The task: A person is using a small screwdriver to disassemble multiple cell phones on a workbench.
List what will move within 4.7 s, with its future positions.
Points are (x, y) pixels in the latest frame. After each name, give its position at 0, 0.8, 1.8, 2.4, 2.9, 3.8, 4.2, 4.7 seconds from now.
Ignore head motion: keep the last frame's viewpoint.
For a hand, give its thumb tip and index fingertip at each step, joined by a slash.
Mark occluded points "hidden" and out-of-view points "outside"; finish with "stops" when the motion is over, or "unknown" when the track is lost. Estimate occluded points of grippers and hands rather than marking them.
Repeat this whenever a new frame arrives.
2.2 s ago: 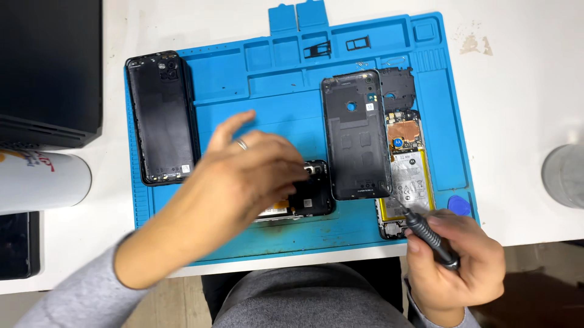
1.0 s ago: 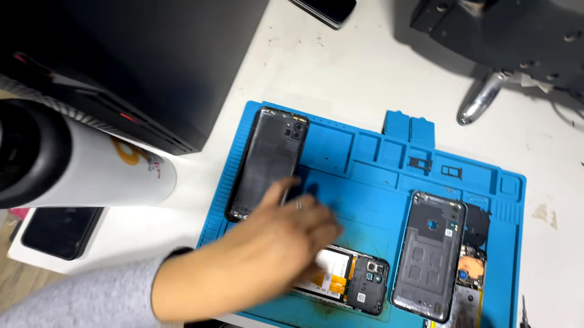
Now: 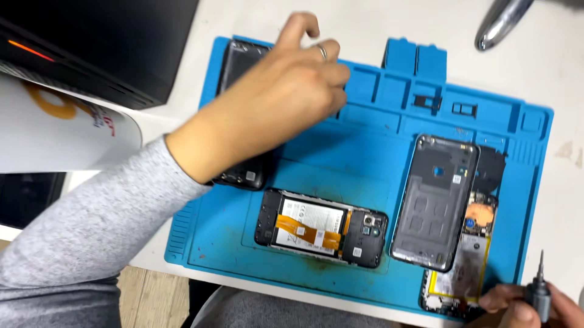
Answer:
small gray precision screwdriver: hidden (534, 311) (519, 318) (517, 316) (518, 317) (516, 315) (519, 315) (521, 313)
left hand: (335, 94)/(313, 109) (371, 258)/(372, 255) (391, 262)/(386, 266) (400, 269)/(388, 271) (399, 266)/(391, 267) (386, 259)/(385, 263) (386, 258)/(389, 259) (393, 256)/(391, 254)

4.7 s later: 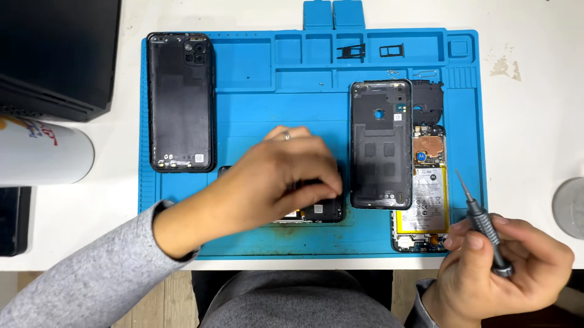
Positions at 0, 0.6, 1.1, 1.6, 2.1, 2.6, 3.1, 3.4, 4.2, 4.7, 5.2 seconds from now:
small gray precision screwdriver: (483, 226) (494, 224) (495, 225) (441, 250) (395, 234) (375, 230) (374, 227) (383, 223) (374, 228) stops
left hand: (337, 194)/(337, 194) (309, 174)/(308, 167) (318, 208)/(318, 183) (301, 208)/(304, 177) (296, 197)/(286, 200) (298, 191)/(290, 195) (299, 191)/(294, 194) (299, 180)/(305, 174) (297, 179)/(289, 185) stops
right hand: (480, 229)/(505, 230) (490, 231)/(517, 222) (487, 232)/(516, 221) (441, 251)/(449, 237) (401, 245)/(400, 227) (374, 229)/(378, 218) (374, 224)/(376, 214) (386, 222)/(390, 210) (370, 229)/(375, 216) stops

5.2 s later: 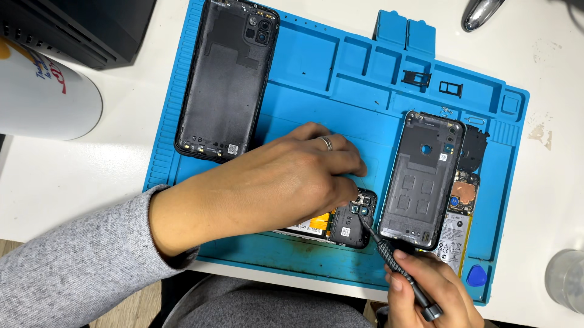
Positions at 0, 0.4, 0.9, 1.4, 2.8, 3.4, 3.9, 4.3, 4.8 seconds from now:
small gray precision screwdriver: (400, 268) (395, 268) (394, 267) (393, 265) (393, 264) (416, 278) stops
left hand: (338, 200)/(328, 205) (342, 201)/(327, 206) (340, 201)/(329, 205) (339, 203)/(327, 207) (345, 202)/(321, 207) (359, 214)/(350, 216) (363, 216)/(352, 214) (366, 223)/(349, 220) (356, 219)/(353, 217)
right hand: (397, 268)/(399, 253) (394, 270)/(396, 254) (392, 268)/(395, 251) (391, 267)/(394, 247) (394, 267)/(395, 248) (418, 276)/(418, 260) stops

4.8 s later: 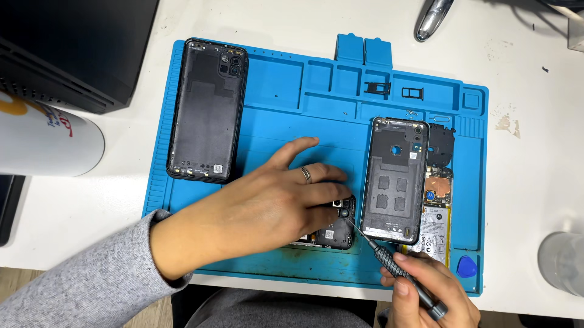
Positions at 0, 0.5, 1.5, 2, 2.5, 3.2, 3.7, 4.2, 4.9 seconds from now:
small gray precision screwdriver: (399, 272) (398, 271) (404, 270) (414, 269) (391, 288) (428, 272) (404, 273) (403, 269) (407, 280)
left hand: (331, 220)/(329, 219) (329, 221)/(333, 219) (336, 211)/(354, 204) (339, 209)/(347, 203) (339, 228)/(349, 217) (335, 211)/(346, 210) (335, 199)/(342, 195) (327, 207)/(338, 207) (346, 206)/(347, 205)
right hand: (401, 273)/(403, 256) (403, 272)/(403, 256) (407, 270)/(407, 254) (416, 273)/(411, 259) (397, 317)/(411, 281) (438, 289)/(445, 265) (412, 285)/(411, 257) (415, 286)/(414, 257) (420, 289)/(420, 267)

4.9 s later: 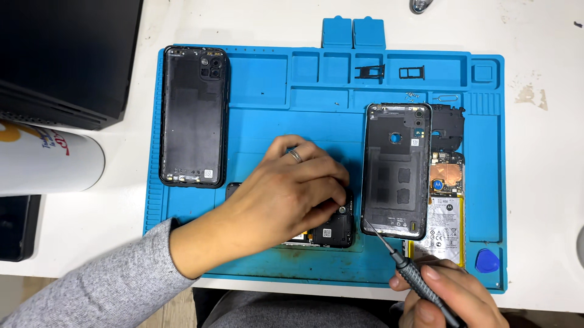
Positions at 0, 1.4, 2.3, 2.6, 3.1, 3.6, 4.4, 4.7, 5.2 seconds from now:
small gray precision screwdriver: (414, 278) (410, 289) (408, 289) (408, 289) (410, 284) (433, 273) (425, 225) (435, 234) (436, 238)
left hand: (341, 203)/(340, 202) (346, 195)/(348, 201) (347, 192)/(347, 200) (347, 191)/(346, 201) (340, 202)/(343, 199) (324, 207)/(326, 195) (326, 201)/(318, 209) (333, 206)/(326, 207) (331, 192)/(325, 210)
right hand: (430, 288)/(428, 264) (414, 309)/(423, 278) (415, 301)/(423, 279) (415, 302)/(422, 281) (411, 303)/(420, 273) (418, 279)/(434, 256) (431, 226)/(436, 214) (437, 235)/(441, 220) (436, 236)/(441, 222)

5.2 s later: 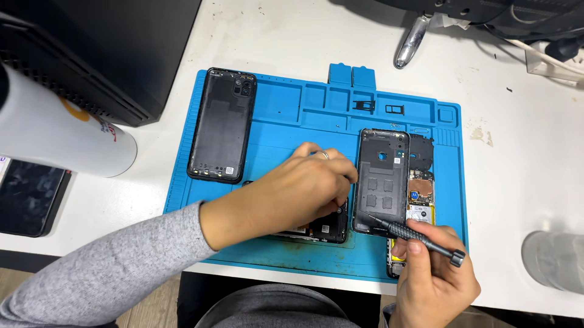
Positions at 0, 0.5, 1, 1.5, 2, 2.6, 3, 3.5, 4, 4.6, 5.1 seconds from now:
small gray precision screwdriver: (414, 237) (417, 240) (415, 241) (425, 246) (433, 253) (430, 254) (412, 267) (403, 259) (395, 257) (390, 255) (392, 253)
left hand: (331, 197)/(326, 210) (327, 211)/(332, 210) (328, 193)/(335, 193) (348, 224)/(346, 223) (355, 229)/(354, 231) (355, 231)/(355, 229) (317, 204)/(323, 193) (314, 231)/(315, 226) (314, 249)/(318, 242) (292, 254)/(326, 232) (297, 266)/(328, 233)
right hand: (415, 235)/(418, 224) (419, 241)/(424, 229) (420, 245)/(425, 236) (432, 254)/(435, 241) (440, 261)/(439, 246) (439, 264)/(438, 249) (418, 275)/(416, 258) (404, 262)/(414, 254) (397, 258)/(399, 248) (395, 256)/(398, 251) (390, 255)/(394, 245)

